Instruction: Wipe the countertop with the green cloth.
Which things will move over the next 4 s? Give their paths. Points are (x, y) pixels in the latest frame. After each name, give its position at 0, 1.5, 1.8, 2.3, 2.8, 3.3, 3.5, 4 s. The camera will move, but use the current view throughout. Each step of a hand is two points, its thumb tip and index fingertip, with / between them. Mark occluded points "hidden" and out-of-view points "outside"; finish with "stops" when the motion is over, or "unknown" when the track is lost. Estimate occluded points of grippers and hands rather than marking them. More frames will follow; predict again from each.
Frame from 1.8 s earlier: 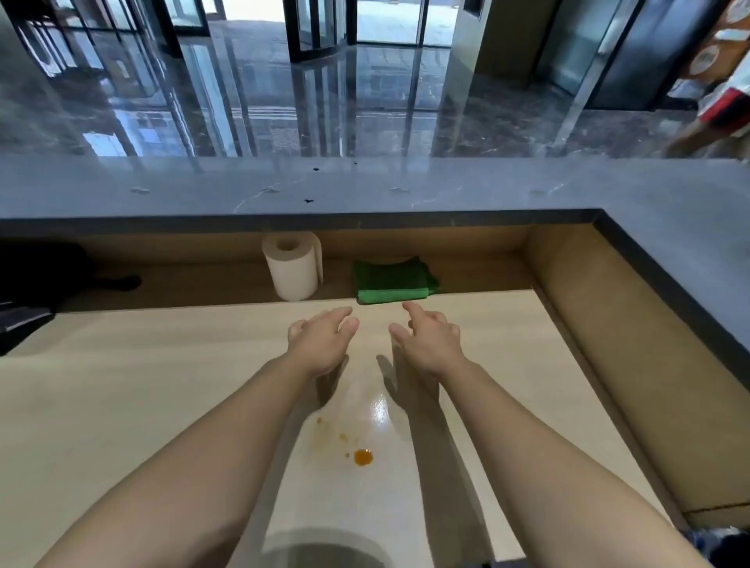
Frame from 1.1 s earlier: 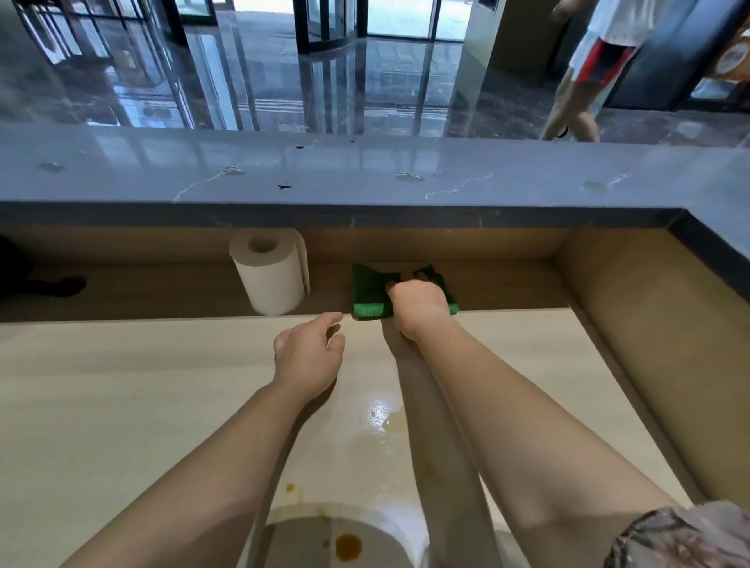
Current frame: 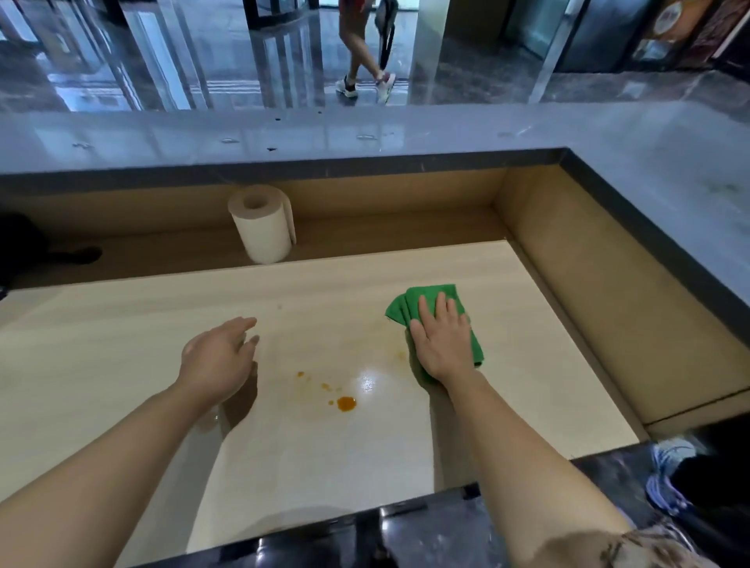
green cloth: (436, 321) (525, 403) (439, 420) (520, 408) (382, 383) (263, 441) (392, 424) (162, 477)
left hand: (252, 336)/(253, 317) (261, 390)/(248, 369) (265, 381)/(251, 362) (268, 378)/(255, 359) (157, 392)/(158, 371) (101, 397)/(110, 376) (92, 395)/(103, 373) (11, 428)/(26, 403)
right hand: (416, 317)/(427, 293) (496, 399)/(520, 367) (424, 425)/(429, 378) (492, 404)/(516, 371) (361, 372)/(382, 341) (254, 457)/(260, 404) (383, 422)/(401, 380) (138, 486)/(166, 427)

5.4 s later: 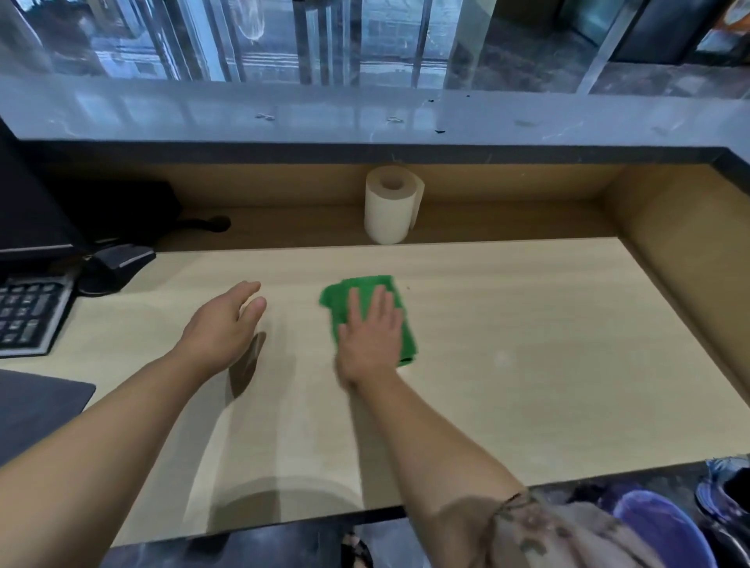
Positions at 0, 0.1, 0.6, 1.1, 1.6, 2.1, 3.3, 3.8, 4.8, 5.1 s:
green cloth: (368, 316) (333, 319) (451, 282) (440, 280) (232, 316) (394, 324) (156, 455) (315, 436) (176, 411) (144, 344)
dark gray mouse pad: (33, 406) (33, 406) (33, 406) (33, 406) (33, 406) (33, 406) (33, 406) (33, 406) (48, 440) (50, 433)
left hand: (260, 297)/(256, 282) (257, 292)/(252, 277) (255, 276)/(251, 264) (234, 266)/(231, 255) (146, 306)/(144, 290) (104, 327)/(114, 308) (131, 356)/(143, 333) (54, 371)/(70, 349) (51, 420)/(40, 400) (45, 424)/(31, 419)
right hand: (345, 318)/(360, 284) (314, 330)/(321, 292) (433, 278)/(453, 255) (430, 283)/(438, 258) (213, 329)/(217, 290) (373, 322)/(397, 294) (136, 480)/(153, 421) (281, 434)/(319, 397) (133, 436)/(171, 400) (119, 359)/(130, 316)

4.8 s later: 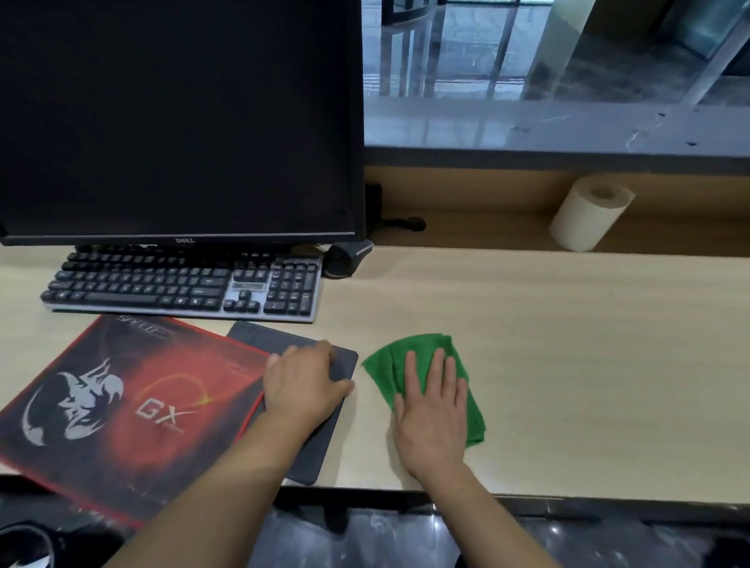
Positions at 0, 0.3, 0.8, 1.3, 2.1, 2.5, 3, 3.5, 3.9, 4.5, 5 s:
green cloth: (427, 383) (392, 322) (360, 355) (379, 400) (424, 382) (407, 288) (493, 256) (466, 240) (533, 257) (582, 295) (516, 253)
white paper roll: (589, 213) (589, 213) (589, 213) (589, 213) (589, 213) (589, 213) (589, 213) (589, 213) (589, 213) (589, 222) (471, 222)
dark gray mouse pad: (299, 396) (297, 390) (272, 371) (279, 373) (272, 363) stops
left hand: (349, 374)/(333, 357) (337, 378)/(327, 373) (288, 347)/(284, 350) (305, 352)/(302, 336) (330, 335)/(327, 328) (368, 298)/(366, 282) (443, 260)/(439, 248) (459, 259)/(452, 246) (499, 254)/(488, 240) (622, 216)/(577, 228) (526, 202)/(466, 197)
right hand: (401, 399)/(411, 373) (374, 332)/(378, 296) (338, 374)/(336, 340) (358, 436)/(355, 394) (401, 407)/(406, 382) (389, 299)/(386, 269) (479, 258)/(482, 237) (457, 247)/(451, 225) (524, 258)/(519, 241) (531, 314)/(535, 291) (494, 256)/(488, 247)

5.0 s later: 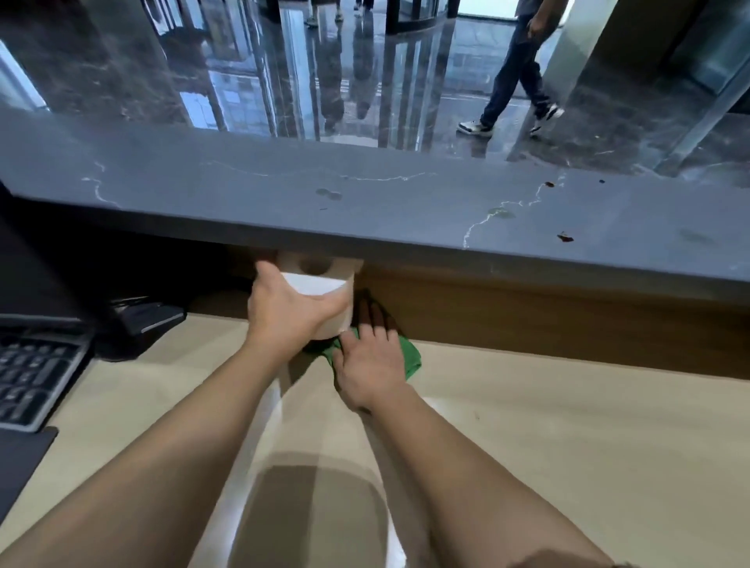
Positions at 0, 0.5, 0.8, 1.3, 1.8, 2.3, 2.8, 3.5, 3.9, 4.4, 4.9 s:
green cloth: (373, 340) (472, 317) (530, 332) (404, 343) (574, 396) (595, 423) (472, 382) (703, 351) outside outside (613, 449)
white paper roll: (316, 295) (268, 301) stops
left hand: (351, 289)/(282, 271) (302, 310)/(230, 273) (301, 316)/(231, 271) (399, 412)/(372, 355) (404, 460)/(375, 376) (405, 459)/(376, 377) (466, 451)/(438, 363) (629, 448)/(590, 398) (656, 469)/(608, 412) (663, 546)/(606, 483) (609, 557)/(566, 481)
right hand: (335, 345)/(342, 327) (457, 324)/(463, 295) (507, 331)/(531, 304) (388, 353)/(391, 317) (546, 387)/(568, 355) (577, 423)/(588, 383) (441, 394)/(448, 346) (689, 352)/(698, 320) outside outside (596, 469)/(591, 414)

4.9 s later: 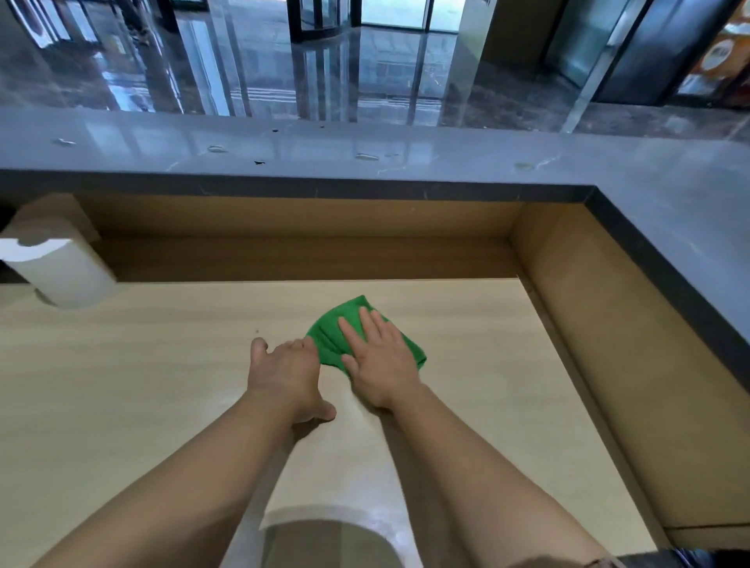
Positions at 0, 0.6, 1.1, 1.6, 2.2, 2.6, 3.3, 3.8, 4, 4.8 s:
green cloth: (361, 335) (398, 295) (443, 260) (529, 335) (533, 486) (327, 510) (264, 462) (360, 444) (418, 439) (224, 344)
left hand: (336, 405)/(311, 359) (376, 370)/(350, 337) (371, 365)/(353, 349) (382, 391)/(372, 381) (318, 436)/(319, 433) (260, 461)/(263, 450) (163, 478)/(182, 467) (153, 512)/(176, 488) (170, 485)/(195, 475) (1, 367)/(39, 348)
right hand: (345, 350)/(346, 313) (381, 299)/(391, 270) (435, 265)/(439, 239) (519, 337)/(529, 310) (504, 487)/(533, 441) (314, 540)/(311, 471) (228, 485)/(234, 421) (337, 460)/(346, 404) (411, 457)/(411, 410) (214, 326)/(189, 315)

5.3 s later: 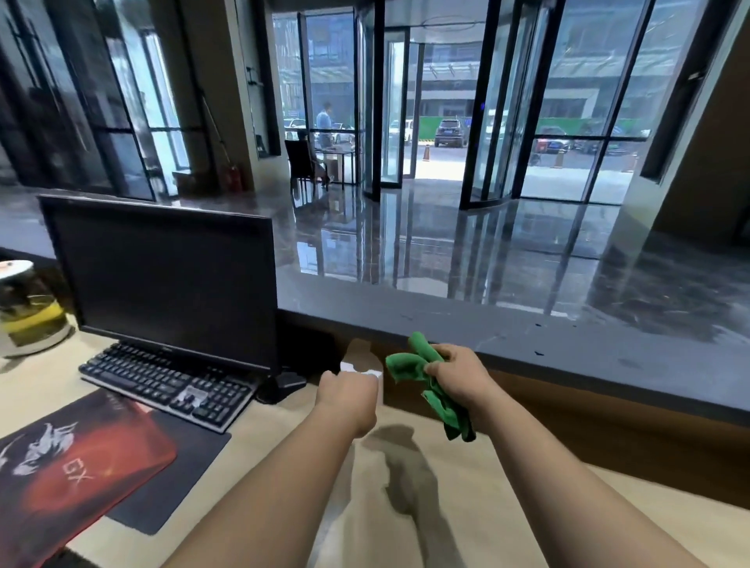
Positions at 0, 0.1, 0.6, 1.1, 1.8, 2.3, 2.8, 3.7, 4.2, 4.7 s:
green cloth: (429, 381) (404, 353) (347, 309) (363, 297) (371, 295) (326, 283) (380, 300) (486, 317) (470, 327) (594, 349)
left hand: (362, 399)/(370, 387) (351, 380)/(355, 369) (318, 319)/(323, 318) (317, 318)/(320, 314) (309, 313)/(311, 301) (308, 307)/(311, 284) (343, 310)/(347, 304) (369, 320)/(375, 321) (412, 322)/(413, 317) (450, 335)/(453, 339)
right hand: (428, 370)/(415, 352) (404, 343)/(399, 322) (325, 306)/(328, 292) (344, 295)/(353, 280) (353, 294)/(360, 281) (315, 286)/(316, 275) (366, 298)/(371, 284) (466, 311)/(476, 295) (453, 326)/(455, 306) (565, 339)/(579, 321)

